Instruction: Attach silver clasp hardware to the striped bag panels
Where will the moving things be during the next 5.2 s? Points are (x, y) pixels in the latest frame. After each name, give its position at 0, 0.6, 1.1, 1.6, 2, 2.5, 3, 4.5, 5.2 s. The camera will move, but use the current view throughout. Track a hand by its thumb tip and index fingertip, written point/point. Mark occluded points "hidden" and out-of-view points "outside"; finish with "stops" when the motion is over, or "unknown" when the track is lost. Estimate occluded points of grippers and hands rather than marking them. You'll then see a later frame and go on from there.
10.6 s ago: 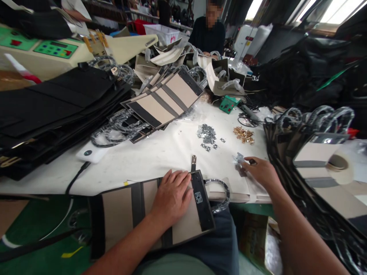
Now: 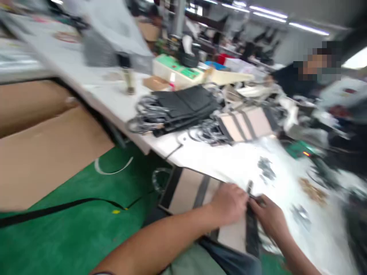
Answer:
tape-wrapped hand tool: hidden (291, 209) (294, 199) (289, 191) (286, 193) (282, 190) (281, 190) (286, 197) (289, 201)

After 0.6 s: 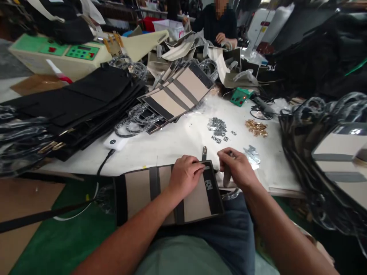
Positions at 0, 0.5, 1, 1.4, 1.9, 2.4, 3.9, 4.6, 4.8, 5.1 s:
tape-wrapped hand tool: (228, 170) (226, 160) (217, 157) (217, 160) (210, 161) (209, 161) (219, 163) stops
left hand: (202, 169)/(205, 167) (203, 167)/(205, 167) (200, 165)/(200, 165) (199, 167)/(193, 163) (199, 166)/(194, 165) (199, 165)/(194, 166) (199, 166)/(194, 162) (204, 221)/(212, 193) stops
right hand: (218, 153)/(220, 159) (239, 142)/(236, 154) (207, 149)/(212, 161) (216, 148)/(219, 161) (209, 149)/(214, 164) (205, 151)/(210, 165) (216, 153)/(219, 166) stops

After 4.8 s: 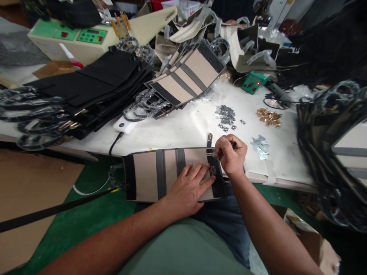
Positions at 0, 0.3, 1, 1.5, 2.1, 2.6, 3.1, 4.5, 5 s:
beige and black striped bag panel: (173, 174) (174, 174) (174, 175) (174, 174) (173, 176) (172, 175) (172, 175) (187, 193) (204, 213)
tape-wrapped hand tool: (225, 149) (225, 148) (229, 150) (232, 162) (223, 163) (205, 173) (232, 161) hidden hidden
small silver backing plate: (210, 154) (210, 153) (210, 154) (211, 154) (210, 155) (210, 155) (210, 154) (210, 161) (199, 189)
left hand: (204, 203)/(215, 177) (205, 203)/(216, 177) (205, 203)/(215, 175) (205, 202)/(215, 175) (205, 201)/(212, 176) (206, 198)/(213, 175) (205, 203)/(210, 176) (218, 237)/(224, 209) (199, 246)/(204, 219)
right hand: (221, 138)/(224, 151) (220, 137)/(224, 150) (230, 137)/(233, 150) (248, 149)/(247, 159) (218, 153)/(223, 167) (192, 168)/(200, 178) (228, 151)/(231, 166) unknown

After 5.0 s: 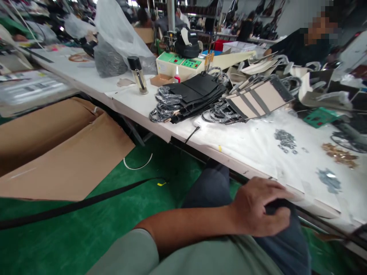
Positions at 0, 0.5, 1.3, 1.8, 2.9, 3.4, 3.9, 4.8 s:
beige and black striped bag panel: (279, 201) (312, 228) (293, 199) (304, 194) (307, 188) (311, 192) (311, 196) (307, 198)
tape-wrapped hand tool: hidden (326, 179) (275, 158) (315, 166) (280, 157) (302, 156) (300, 167) (277, 177)
small silver backing plate: (277, 180) (263, 200) (253, 187) (260, 184) (261, 187) (261, 185) (260, 185) (258, 183)
left hand: (291, 213)/(294, 197) (275, 181)/(267, 173) (269, 178)/(263, 186) (270, 175)/(266, 183) (270, 174)/(266, 180) (271, 174)/(266, 180) (270, 174)/(266, 182) (264, 173)/(270, 159)

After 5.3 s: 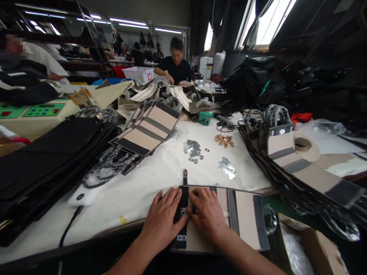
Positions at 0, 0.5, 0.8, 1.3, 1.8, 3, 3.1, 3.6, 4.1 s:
beige and black striped bag panel: (221, 218) (219, 217) (219, 221) (215, 219) (211, 220) (210, 227) (210, 226) (211, 226) (212, 223)
tape-wrapped hand tool: (195, 206) (215, 192) (226, 185) (240, 176) (243, 175) (195, 191) (195, 191) (204, 208) (204, 207)
small silver backing plate: hidden hidden hidden hidden (231, 175) (182, 193) (182, 193) (184, 195) hidden
left hand: (186, 213)/(183, 192) (186, 214)/(185, 193) (185, 215)/(183, 193) (183, 210)/(183, 191) (180, 204)/(184, 193) (182, 201)/(182, 195) (182, 200)/(182, 195) (183, 196)/(182, 197) (184, 195)/(187, 195)
right hand: (190, 208)/(187, 194) (189, 209)/(187, 193) (191, 206)/(188, 195) (232, 176)/(236, 176) (231, 175)/(235, 176) (184, 190)/(185, 190) (184, 190)/(186, 191) (187, 193)/(189, 196) (190, 183)/(193, 184)

